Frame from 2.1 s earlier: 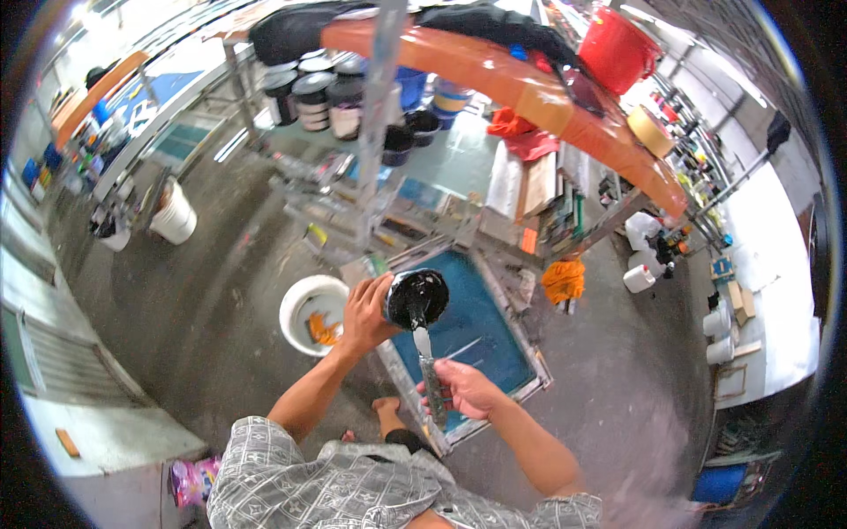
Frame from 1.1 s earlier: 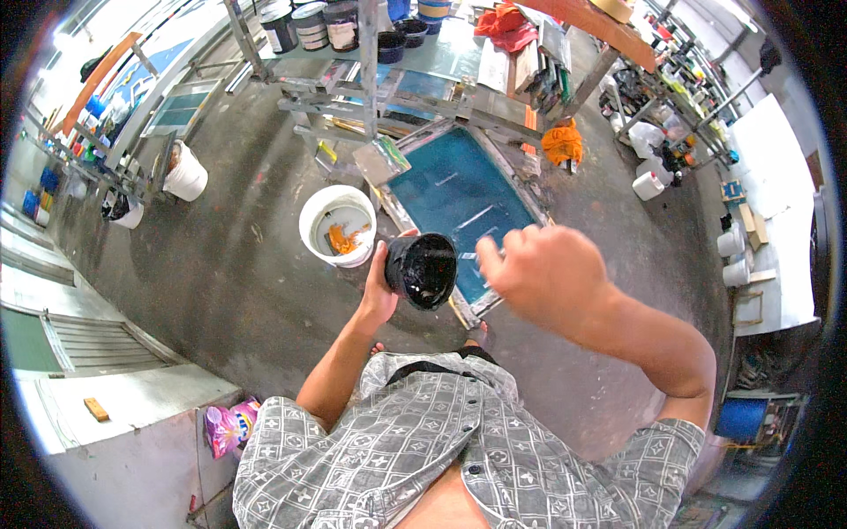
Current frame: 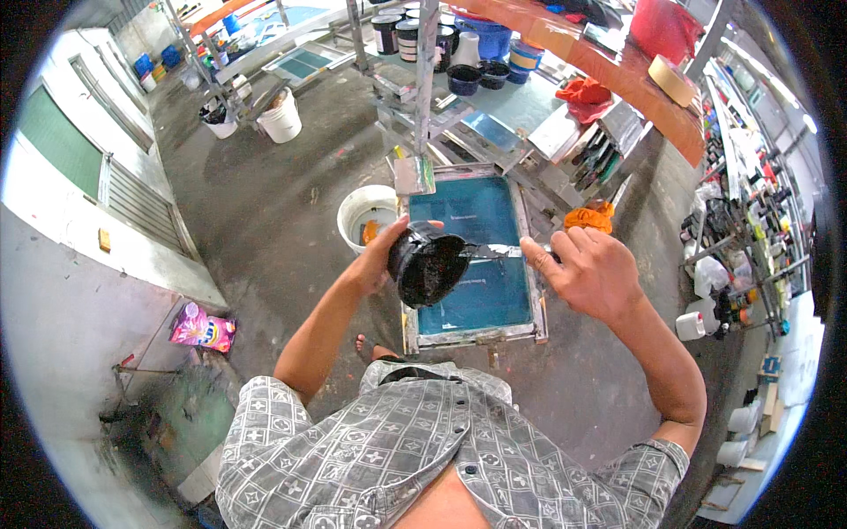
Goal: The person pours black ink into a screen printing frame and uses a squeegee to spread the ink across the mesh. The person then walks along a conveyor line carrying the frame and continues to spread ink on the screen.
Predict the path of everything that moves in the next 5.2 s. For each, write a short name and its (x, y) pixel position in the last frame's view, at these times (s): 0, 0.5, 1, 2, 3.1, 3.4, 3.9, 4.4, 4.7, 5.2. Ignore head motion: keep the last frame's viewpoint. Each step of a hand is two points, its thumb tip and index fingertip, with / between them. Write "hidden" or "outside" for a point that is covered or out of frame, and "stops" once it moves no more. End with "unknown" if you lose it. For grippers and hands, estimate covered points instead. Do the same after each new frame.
black ink cup: (426, 264) (443, 205) (472, 206) (441, 289) (460, 271) (467, 248) (392, 270) (450, 251) (469, 200) (518, 100)
metal ink spatula: (498, 251) (494, 271) (517, 291) (497, 307) (514, 287) (515, 308) (506, 305) (499, 257) (509, 212) (542, 114)
left hand: (403, 213)/(439, 227) (410, 152)/(454, 157) (440, 172)/(471, 169) (409, 277)/(420, 268) (430, 239)/(451, 238) (433, 218)/(456, 214) (341, 255)/(372, 249) (411, 237)/(444, 244) (446, 193)/(469, 197) (444, 191)/(444, 195)
right hand: (551, 263)/(535, 245) (515, 292)/(509, 292) (531, 311)/(525, 304) (525, 316)/(521, 307) (531, 305)/(533, 291) (530, 318)/(523, 322) (533, 317)/(531, 307) (528, 283)/(518, 261) (528, 242)/(531, 224) (554, 130)/(570, 128)

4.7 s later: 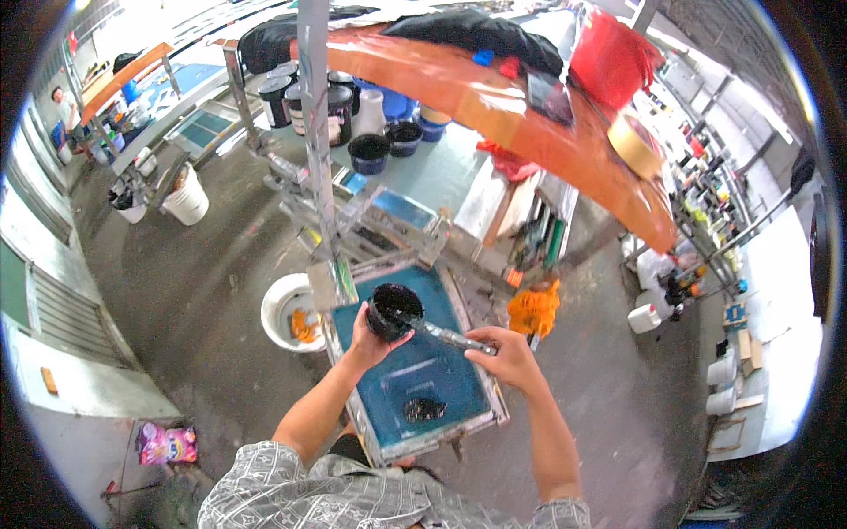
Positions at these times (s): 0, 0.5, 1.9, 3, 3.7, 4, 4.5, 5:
black ink cup: (394, 312) (432, 171) (432, 171) (432, 171) (432, 171) (432, 171) hidden hidden
metal ink spatula: (445, 335) (462, 183) (486, 174) (486, 174) hidden hidden hidden hidden
small squeegee with green stripe: (332, 283) (332, 283) (294, 379) (329, 449) (442, 476) (550, 397) (600, 265) (613, 177)
screen printing frame with blue mesh: (413, 361) (413, 361) (413, 361) (393, 393) (502, 454) (590, 374) (625, 253) (636, 176)
left hand: (367, 299)/(393, 296) (364, 289)/(364, 289) (279, 385)/(282, 383) (312, 460)/(322, 445) (436, 461)/(434, 460) (540, 396)/(525, 397) (595, 261)/(573, 267) (607, 176)/(599, 180)
right hand: (471, 356)/(470, 332) (478, 200)/(496, 191) (502, 184)/(501, 185) (472, 413)/(479, 415) (552, 464)/(552, 475) (621, 416)/(611, 428) (647, 321)/(640, 330) (667, 214)/(664, 217)

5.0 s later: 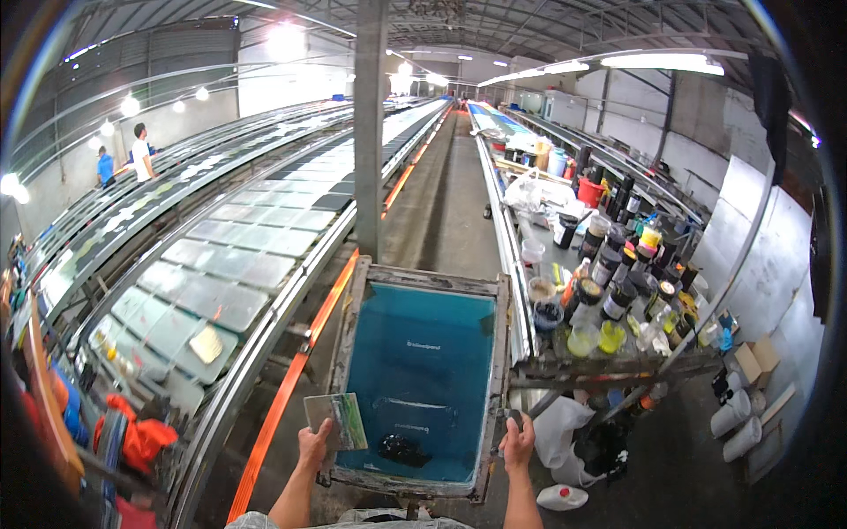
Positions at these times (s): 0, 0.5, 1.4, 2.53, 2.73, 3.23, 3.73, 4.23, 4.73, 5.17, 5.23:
small squeegee with green stripe: (335, 422) (398, 292) (407, 205) (425, 154) (430, 149) (434, 140) (437, 134) (438, 129) (441, 124) stops
screen printing frame with blue mesh: (417, 378) (465, 263) (444, 196) (448, 153) (452, 148) (453, 139) (453, 134) (452, 130) (453, 126) stops
left hand: (329, 420)/(329, 422) (391, 285)/(395, 297) (402, 200)/(404, 206) (423, 152)/(422, 157) (427, 145)/(426, 151) (432, 137)/(432, 142) (435, 131)/(435, 136) (437, 126)/(437, 130) (441, 122)/(439, 126) stops
right hand: (509, 419)/(506, 424) (526, 289)/(530, 296) (480, 205)/(481, 208) (469, 156)/(469, 157) (470, 151)/(471, 153) (471, 142)/(472, 143) (469, 136)/(470, 137) (468, 134)/(469, 134) stops

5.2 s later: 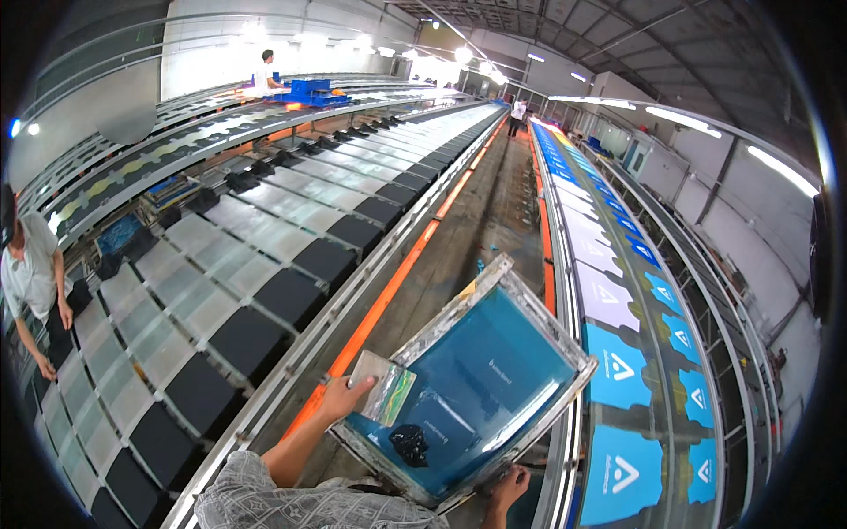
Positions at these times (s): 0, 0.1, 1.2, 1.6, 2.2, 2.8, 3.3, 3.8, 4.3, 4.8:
small squeegee with green stripe: (381, 387) (400, 374) (472, 216) (483, 190) (498, 169) (476, 142) (475, 137) (480, 131) (489, 127) (498, 126)
screen printing frame with blue mesh: (466, 389) (480, 375) (510, 218) (512, 192) (524, 173) (496, 135) (497, 132) (496, 124) (506, 124) (513, 127)
left hand: (376, 384)/(366, 392) (390, 364)/(380, 373) (468, 209)/(463, 220) (480, 184)/(476, 192) (495, 165)/(492, 170) (475, 138)/(474, 142) (476, 133)/(473, 138) (480, 128)/(477, 131) (488, 125)/(487, 127) (497, 123)/(496, 126)
right hand: (518, 468)/(518, 471) (528, 446)/(527, 449) (543, 256)/(542, 259) (540, 221)/(540, 223) (543, 202)/(542, 203) (515, 136)/(514, 136) (511, 128)/(511, 130) (509, 122)/(509, 123) (516, 120)/(517, 121) (523, 128)/(524, 131)

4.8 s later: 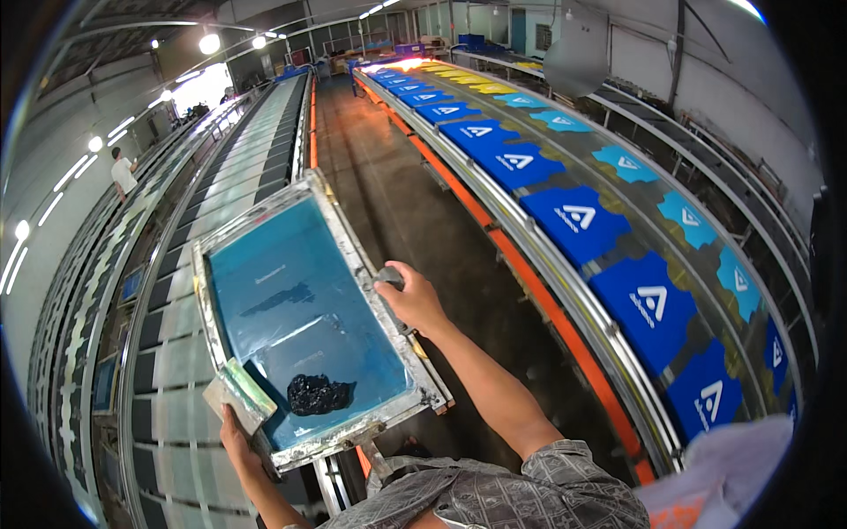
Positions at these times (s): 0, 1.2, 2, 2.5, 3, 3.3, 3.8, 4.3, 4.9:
small squeegee with green stripe: (240, 397) (288, 164) (288, 148) hidden hidden hidden (309, 116) (285, 116) (281, 109)
screen printing frame with blue mesh: (307, 321) (328, 135) (317, 122) (340, 116) (350, 107) (351, 106) (333, 104) (301, 98) (295, 93)
left hand: (221, 409)/(234, 402) (281, 159)/(285, 169) (284, 143)/(284, 150) (327, 120)/(324, 127) (338, 114)/(334, 120) (338, 112)/(334, 119) (311, 110)/(310, 118) (282, 112)/(284, 119) (279, 107)/(280, 112)
right hand: (376, 288)/(388, 271) (355, 120)/(362, 119) (336, 110)/(340, 110) (353, 110)/(359, 111) (364, 105)/(370, 107) (365, 103)/(371, 105) (345, 96)/(350, 95) (317, 91)/(318, 91) (310, 85)/(311, 86)

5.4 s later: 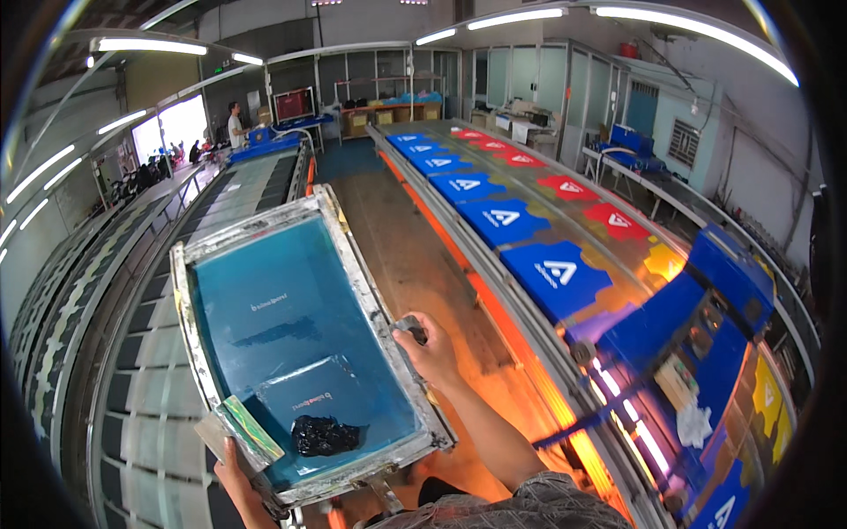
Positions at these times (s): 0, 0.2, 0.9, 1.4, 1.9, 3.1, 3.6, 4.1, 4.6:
small squeegee with green stripe: (240, 435) (271, 369) (281, 240) (266, 193) (269, 175) (313, 149) (348, 132) (354, 138) (303, 168)
screen printing frame with blue mesh: (302, 349) (330, 291) (299, 197) (262, 165) (255, 155) (286, 146) (330, 129) (333, 142) (286, 164)
left hand: (226, 439)/(232, 438) (259, 372)/(270, 373) (277, 241)/(285, 240) (267, 194)/(269, 195) (271, 174)/(268, 177) (317, 146)/(312, 158) (348, 128)/(348, 136) (352, 133)/(356, 142) (305, 164)/(305, 171)
right hand: (397, 335)/(405, 324) (398, 267)/(405, 262) (390, 165)/(388, 166) (396, 224)/(401, 226) (386, 215)/(388, 219) (309, 145)/(309, 145) (301, 147)/(303, 148) (285, 128)/(283, 129) (276, 158)/(276, 162)

